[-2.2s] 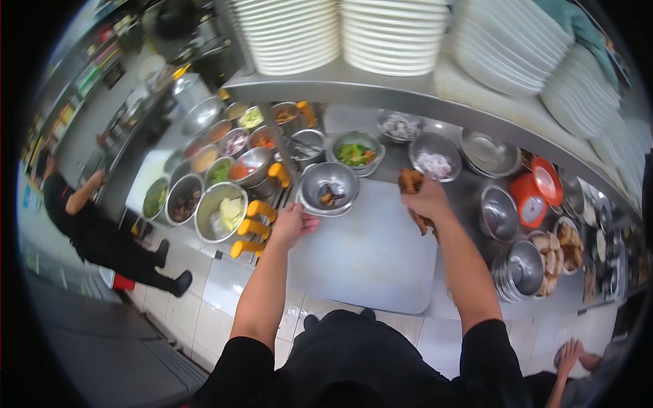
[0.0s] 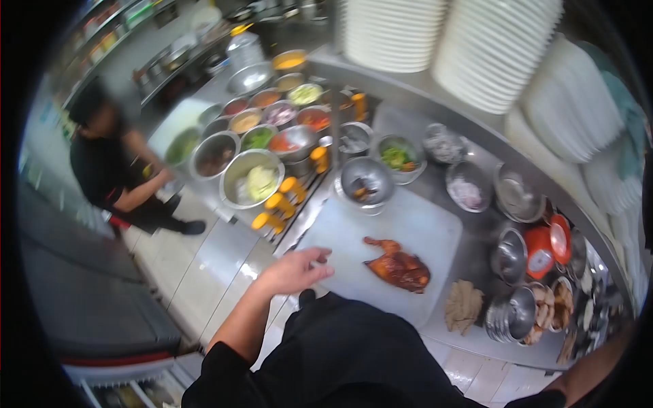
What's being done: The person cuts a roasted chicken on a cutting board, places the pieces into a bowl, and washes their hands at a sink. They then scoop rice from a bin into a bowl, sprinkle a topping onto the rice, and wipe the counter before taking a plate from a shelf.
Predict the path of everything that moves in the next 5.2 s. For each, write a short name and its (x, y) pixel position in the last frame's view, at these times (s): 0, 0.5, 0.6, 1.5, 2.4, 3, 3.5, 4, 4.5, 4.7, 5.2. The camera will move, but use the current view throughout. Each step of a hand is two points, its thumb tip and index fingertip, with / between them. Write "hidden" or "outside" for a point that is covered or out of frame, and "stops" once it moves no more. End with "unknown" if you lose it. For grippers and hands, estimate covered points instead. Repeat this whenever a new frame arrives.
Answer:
roasted half chicken: (399, 267) (399, 267) (399, 267) (392, 259) (375, 256) (372, 252) (377, 253) (376, 250) (374, 245) (370, 240) (370, 240)
long yellow-handled knife: (267, 221) (272, 224) (274, 228) (252, 220) (315, 239) (381, 266) (389, 270) (373, 274) (383, 263) (394, 250) (388, 257)

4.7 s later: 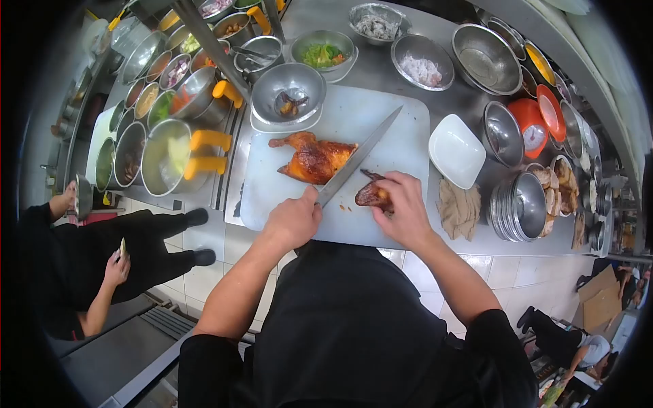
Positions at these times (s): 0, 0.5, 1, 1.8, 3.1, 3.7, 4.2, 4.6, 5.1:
roasted half chicken: (316, 159) (316, 159) (316, 159) (316, 159) (316, 159) (316, 159) (316, 159) (297, 175) (323, 182)
long yellow-handled knife: (352, 163) (347, 175) (354, 197) (340, 206) (282, 186) (317, 121) (281, 117) (253, 147) (283, 175)
roasted chicken wing piece: (374, 194) (381, 193) (374, 191) (380, 188) (299, 183) (373, 184) (457, 134) (455, 153) (455, 153)
left hand: (316, 208)/(307, 203) (305, 229)/(296, 226) (308, 245)/(299, 239) (311, 239)/(302, 234) (264, 214)/(258, 211) (262, 176)/(253, 179) (228, 180)/(222, 185) (202, 210)/(197, 210) (230, 211)/(229, 207)
right hand: (371, 210)/(376, 186) (385, 207)/(398, 185) (376, 204)/(380, 186) (394, 196)/(398, 186) (209, 136)/(211, 113) (367, 185)/(378, 172) (420, 131)/(441, 116) (299, 174)/(307, 157) (308, 212)/(321, 180)

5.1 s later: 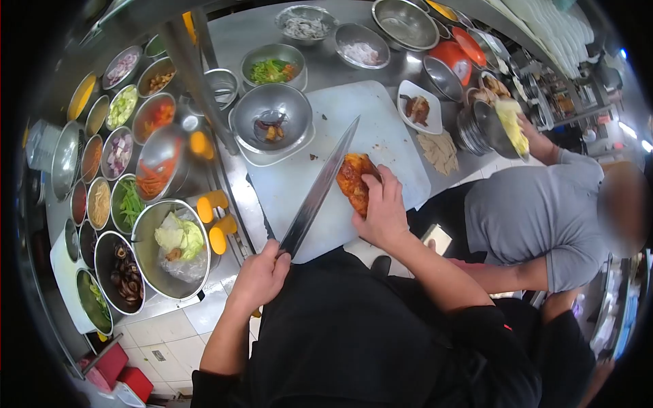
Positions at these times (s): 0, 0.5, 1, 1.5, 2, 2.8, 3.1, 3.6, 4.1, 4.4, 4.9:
roasted half chicken: (356, 181) (363, 174) (360, 176) (360, 209) (349, 170) (404, 169) stops
long yellow-handled knife: (316, 194) (329, 218) (350, 210) (330, 225) (326, 214) (300, 209) (305, 234) (322, 193) (270, 235) (291, 224) (304, 235)
roasted chicken breast piece: hidden hidden hidden hidden hidden (330, 180) (320, 204) (318, 199) (312, 201) (316, 206) (315, 209)
left hand: (286, 257)/(278, 255) (304, 270)/(294, 274) (325, 255)/(315, 253) (307, 257)/(304, 248) (304, 238)/(299, 230) (272, 275)/(260, 269) (268, 295)/(256, 288) (296, 237)/(288, 234) (259, 307)/(250, 305) (270, 289)/(258, 286) (279, 298)/(265, 294)
right hand: (356, 213)/(362, 178) (367, 201)/(384, 170) (361, 207)/(378, 176) (287, 225)/(282, 183) (364, 175)/(376, 142) (337, 187)/(338, 159) (331, 205)/(334, 183) (342, 200)/(341, 183) (330, 215)/(320, 183) (327, 220)/(335, 183) (327, 212)/(328, 191)

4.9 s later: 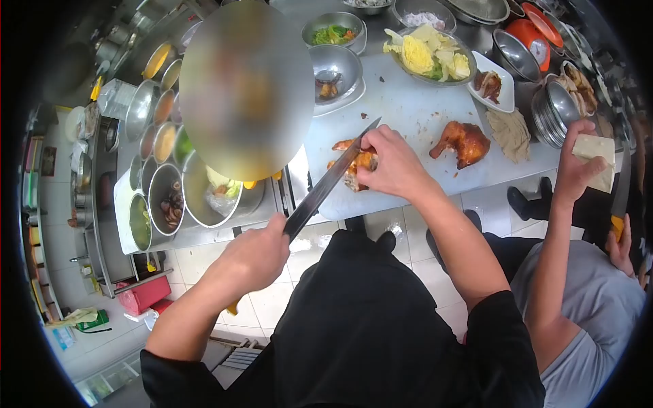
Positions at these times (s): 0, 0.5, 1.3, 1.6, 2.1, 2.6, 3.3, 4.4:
roasted half chicken: (463, 143) (463, 143) (463, 143) (463, 143) (463, 143) (463, 143) (370, 172) (367, 161)
long yellow-handled knife: (326, 184) (355, 156) (327, 203) (341, 192) (462, 123) (360, 183) (339, 169) (343, 177)
roasted chicken breast piece: (354, 165) (356, 160) (358, 147) (387, 139) (488, 70) (489, 82) stops
left hand: (282, 239)/(273, 233) (317, 206)/(317, 197) (314, 236)/(316, 240) (320, 229)/(320, 231) (452, 147)/(447, 154) (313, 233)/(308, 237) (290, 226)/(284, 219) (305, 213)/(302, 207)
right hand: (364, 169)/(368, 147) (368, 169)/(373, 149) (346, 167)/(354, 130) (382, 147)/(391, 123) (485, 73)/(490, 64) (484, 115)/(498, 115) (372, 204)/(383, 173) (367, 93)/(378, 111)

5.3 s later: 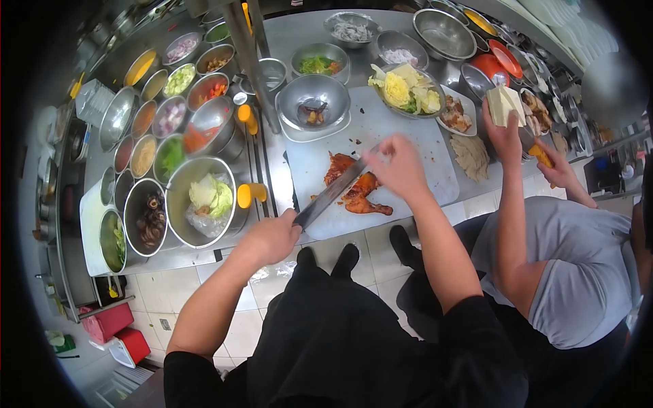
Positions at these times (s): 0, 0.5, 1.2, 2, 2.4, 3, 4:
roasted half chicken: (352, 184) (354, 183) (353, 182) (344, 163) (470, 117) (458, 105) (456, 112)
long yellow-handled knife: (329, 196) (333, 208) (329, 203) (316, 222) (436, 176) (345, 204) (267, 175)
left hand: (296, 229)/(289, 226) (282, 252)/(275, 248) (277, 254)/(267, 248) (306, 255)/(306, 254) (441, 191)/(437, 193) (336, 268)/(333, 273) (237, 178)/(229, 174)
right hand: (369, 156)/(382, 155) (382, 208)/(391, 199) (383, 212)/(390, 193) (329, 176)/(343, 151) (456, 124)/(464, 112) (463, 112)/(466, 106) (468, 135)/(474, 131)

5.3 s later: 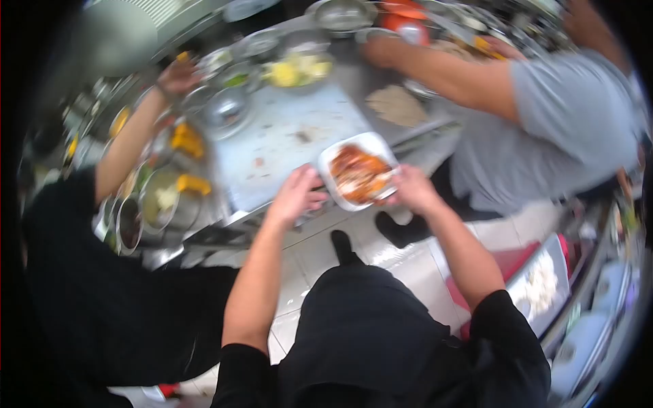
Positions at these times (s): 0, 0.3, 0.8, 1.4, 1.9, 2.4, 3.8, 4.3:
roasted half chicken: (359, 172) (414, 246) (556, 260) (599, 255) (606, 251) stops
white square dish: (359, 172) (411, 242) (554, 257) (599, 254) (606, 250) stops
left hand: (312, 173)/(314, 173) (395, 239)/(402, 236) (559, 257)/(557, 259) (601, 248)/(597, 252) (607, 247)/(604, 246) (595, 280)/(589, 279) unknown
right hand: (393, 176)/(386, 174) (456, 251)/(448, 248) (551, 318)/(549, 317) (551, 339)/(559, 341) (548, 340)/(557, 342) (544, 343)/(557, 342) unknown

